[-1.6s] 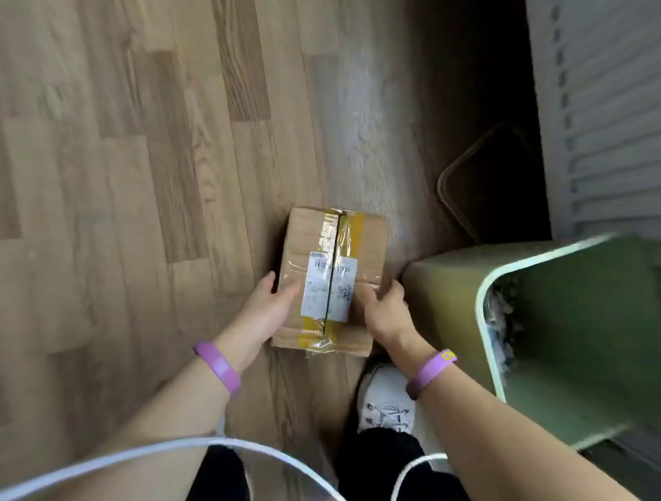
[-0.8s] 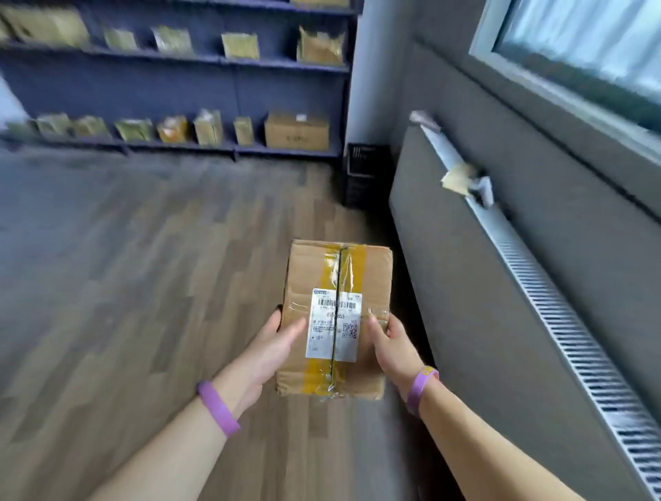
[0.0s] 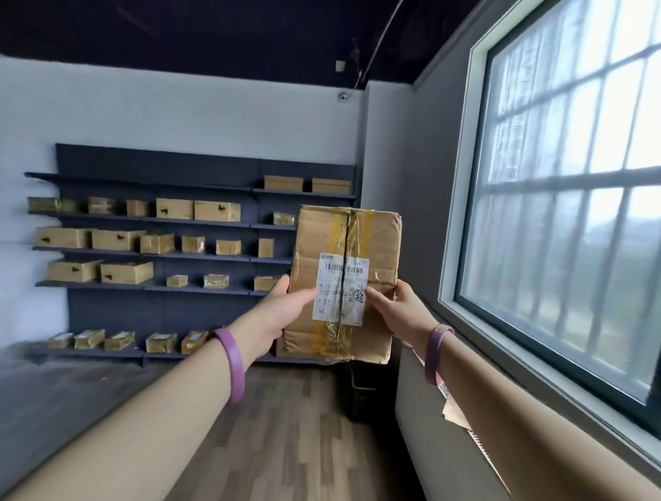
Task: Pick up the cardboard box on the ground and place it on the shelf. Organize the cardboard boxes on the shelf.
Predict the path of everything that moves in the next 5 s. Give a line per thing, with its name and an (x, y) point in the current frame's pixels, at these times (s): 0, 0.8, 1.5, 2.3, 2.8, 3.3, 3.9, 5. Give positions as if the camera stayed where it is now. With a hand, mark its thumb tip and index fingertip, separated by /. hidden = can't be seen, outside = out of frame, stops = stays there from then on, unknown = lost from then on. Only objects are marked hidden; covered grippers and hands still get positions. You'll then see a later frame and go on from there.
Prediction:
cardboard box with yellow tape: (342, 284) (342, 250) (322, 239) (325, 232) (326, 228) (326, 222) (329, 222) (337, 228)
left hand: (318, 282)/(286, 271) (337, 243)/(320, 237) (311, 232)/(302, 229) (320, 225)/(316, 222) (317, 222)/(315, 219) (317, 217)/(315, 215) (322, 213)/(321, 212) (293, 208)/(292, 207)
right hand: (361, 286)/(367, 285) (357, 251)/(362, 247) (326, 236)/(331, 233) (331, 229)/(334, 227) (327, 226)/(330, 224) (326, 220)/(329, 219) (335, 213)/(339, 214) (302, 211)/(303, 210)

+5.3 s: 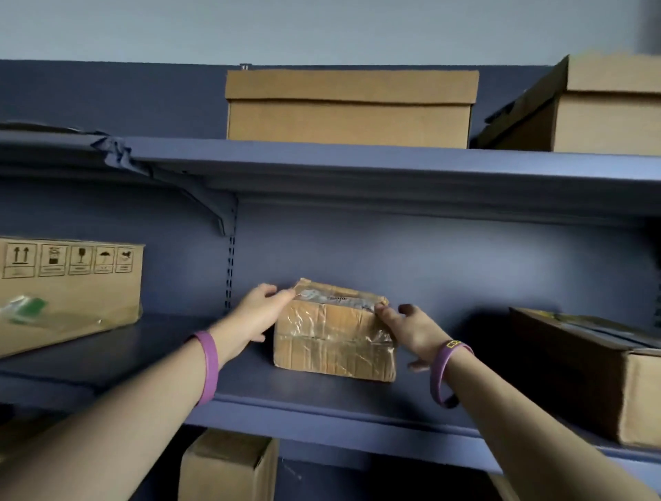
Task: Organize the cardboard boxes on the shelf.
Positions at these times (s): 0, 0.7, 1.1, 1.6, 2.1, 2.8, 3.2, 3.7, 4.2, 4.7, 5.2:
small crumpled box with clear tape: (335, 331) (332, 306) (332, 305) (332, 332) (338, 328) stops
PICO cardboard box: (64, 294) (64, 294) (64, 294) (64, 294) (64, 294) (64, 294) (60, 314) (81, 310) outside outside outside
left hand: (295, 286)/(282, 286) (282, 336)/(281, 300) (283, 298)/(274, 292) (273, 290)/(288, 310) (239, 279)/(251, 277) outside outside outside outside unknown
right hand: (377, 300)/(390, 313) (379, 353)/(383, 311) (381, 302)/(393, 300) (388, 308)/(383, 313) (348, 302)/(346, 285) (12, 230)/(30, 219) outside outside/(21, 259) outside unknown

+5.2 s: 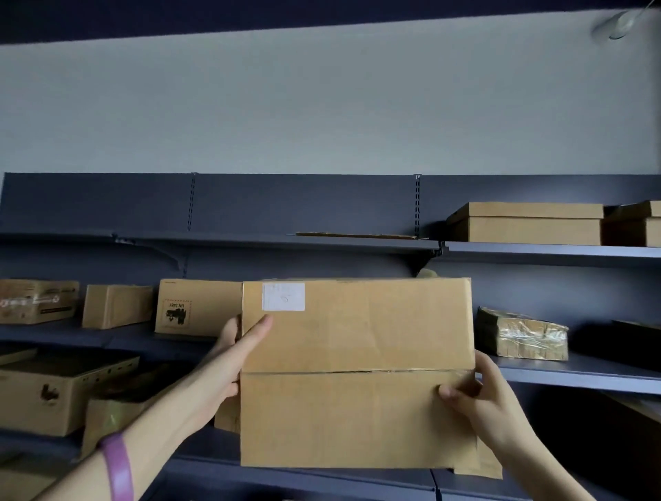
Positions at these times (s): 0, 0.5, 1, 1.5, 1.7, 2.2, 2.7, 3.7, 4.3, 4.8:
PICO cardboard box: (357, 372) (342, 350) (342, 360) (326, 331) (325, 330) (362, 312) (327, 328) (323, 326) (341, 325) (344, 321)
left hand: (273, 312)/(253, 301) (252, 329)/(251, 325) (239, 423)/(240, 362) (233, 377)/(237, 338) (230, 374)/(232, 339) (217, 339)/(224, 340) (308, 345)/(317, 326) (317, 345)/(314, 338) (304, 345)/(297, 335) (310, 337)/(301, 330)
right hand: (434, 392)/(445, 356) (493, 334)/(422, 358) (425, 449)/(433, 396) (385, 387)/(416, 327) (375, 393)/(408, 324) (449, 349)/(438, 329) (391, 350)/(371, 343) (352, 342)/(358, 313) (370, 332)/(371, 319) (371, 330)/(376, 335)

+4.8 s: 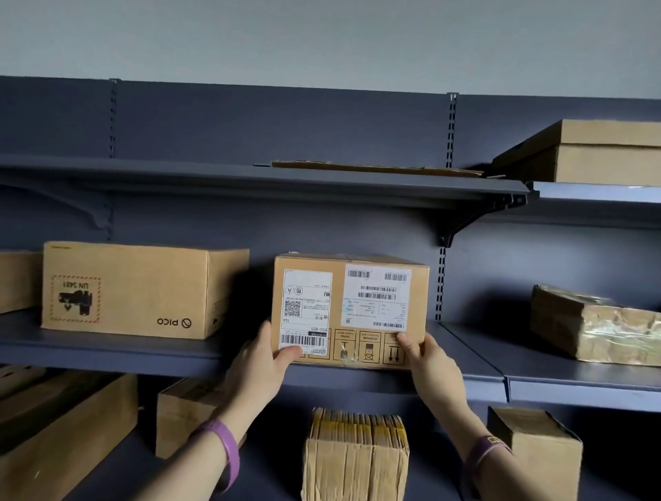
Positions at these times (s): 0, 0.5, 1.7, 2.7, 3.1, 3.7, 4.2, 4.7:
PICO cardboard box: (350, 310) (364, 309) stops
PICO cardboard box with red sticker: (143, 290) (143, 290) (125, 295) outside outside outside outside outside
left hand: (297, 340)/(283, 328) (246, 316)/(227, 294) (50, 276)/(51, 268) outside outside outside outside outside
right hand: (401, 330)/(404, 333) (347, 311)/(355, 298) (159, 284)/(172, 276) outside/(30, 268) outside outside outside outside

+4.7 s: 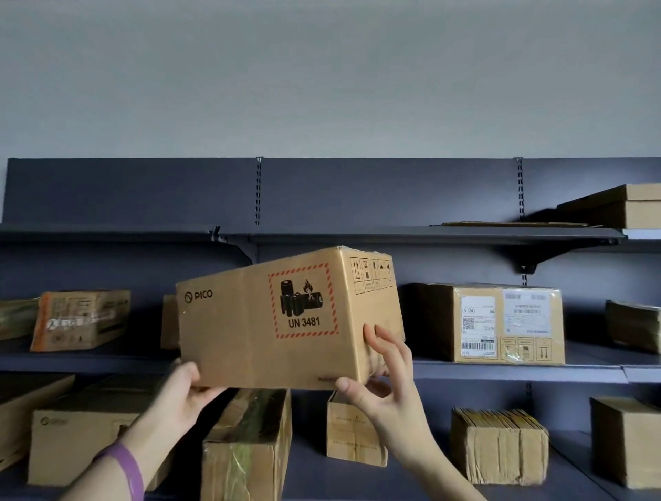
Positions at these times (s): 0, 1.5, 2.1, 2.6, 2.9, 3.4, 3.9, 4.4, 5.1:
PICO cardboard box with red sticker: (291, 320) (299, 330) (338, 330) (341, 324) (351, 328) stops
small narrow cardboard box: (169, 321) (169, 321) (169, 321) (169, 321) (169, 321) (169, 321) (185, 320) (185, 302) (190, 321)
left hand: (206, 374)/(212, 351) (284, 358)/(282, 344) (283, 352)/(276, 344) (288, 344)/(274, 345) (263, 336)/(259, 330) (163, 315)/(158, 304) (178, 321)/(182, 321) (168, 338)/(165, 316) (175, 324)/(179, 321)
right hand: (336, 383)/(360, 329) (340, 364)/(355, 327) (365, 351)/(368, 346) (364, 347)/(376, 349) (329, 353)/(338, 338) (205, 326)/(213, 314) (182, 323)/(200, 313) (172, 339)/(191, 314) (179, 328)/(187, 317)

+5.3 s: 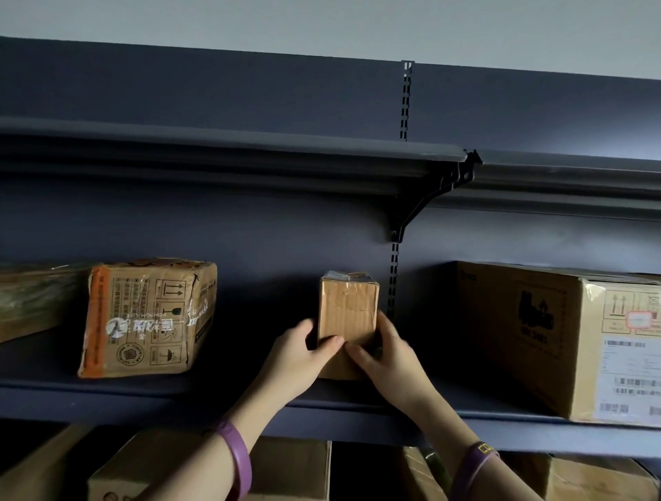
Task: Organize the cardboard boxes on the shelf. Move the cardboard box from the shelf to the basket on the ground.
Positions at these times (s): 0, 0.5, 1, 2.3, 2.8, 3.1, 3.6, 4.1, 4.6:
orange and brown printed box: (148, 318) (148, 318) (179, 319) (156, 263) (175, 271) (164, 274) (167, 280) (187, 298) hidden
left hand: (341, 335)/(332, 327) (205, 292)/(204, 267) (110, 301)/(132, 301) (81, 303)/(109, 290) (85, 301)/(85, 276) (54, 283)/(109, 280) (58, 292)/(113, 286) (49, 322)/(99, 316) unknown
right hand: (345, 342)/(361, 310) (236, 339)/(242, 310) (153, 325)/(173, 313) (166, 321)/(150, 306) (147, 336)/(185, 294) (129, 356)/(173, 319) (158, 317)/(170, 312) (86, 350)/(192, 300) unknown

